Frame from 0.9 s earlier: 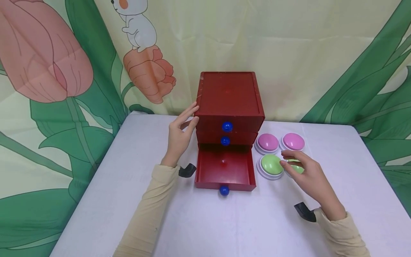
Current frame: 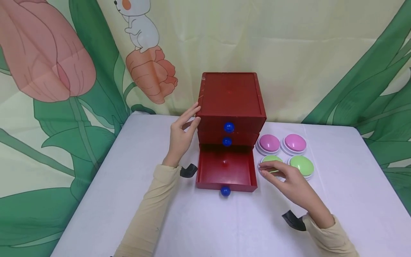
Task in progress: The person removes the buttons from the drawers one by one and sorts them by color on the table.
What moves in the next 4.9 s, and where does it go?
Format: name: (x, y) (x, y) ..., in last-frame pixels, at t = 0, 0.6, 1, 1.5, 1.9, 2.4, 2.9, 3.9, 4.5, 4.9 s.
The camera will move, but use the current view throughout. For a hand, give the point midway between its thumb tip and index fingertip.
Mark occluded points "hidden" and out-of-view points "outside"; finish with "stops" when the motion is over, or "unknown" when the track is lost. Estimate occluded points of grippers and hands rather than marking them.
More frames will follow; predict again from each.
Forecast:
red drawer with blue knob: (226, 172) (226, 172) (226, 172) (226, 172) (226, 172) (226, 171) (226, 171) (226, 168) (226, 164) (226, 163)
right hand: (263, 171) (251, 182) (245, 190) (238, 194) (235, 196) (231, 197) (229, 196) (228, 192) (227, 185) (226, 184)

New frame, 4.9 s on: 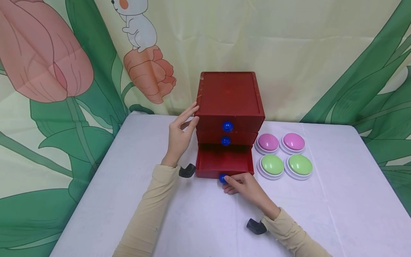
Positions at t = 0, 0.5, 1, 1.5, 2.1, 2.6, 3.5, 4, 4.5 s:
red drawer with blue knob: (225, 163) (224, 163) (224, 160) (224, 157) (225, 155) (225, 152) (225, 149) stops
right hand: (225, 184) (225, 183) (225, 177) (225, 172) (226, 166) (226, 160) (226, 154) stops

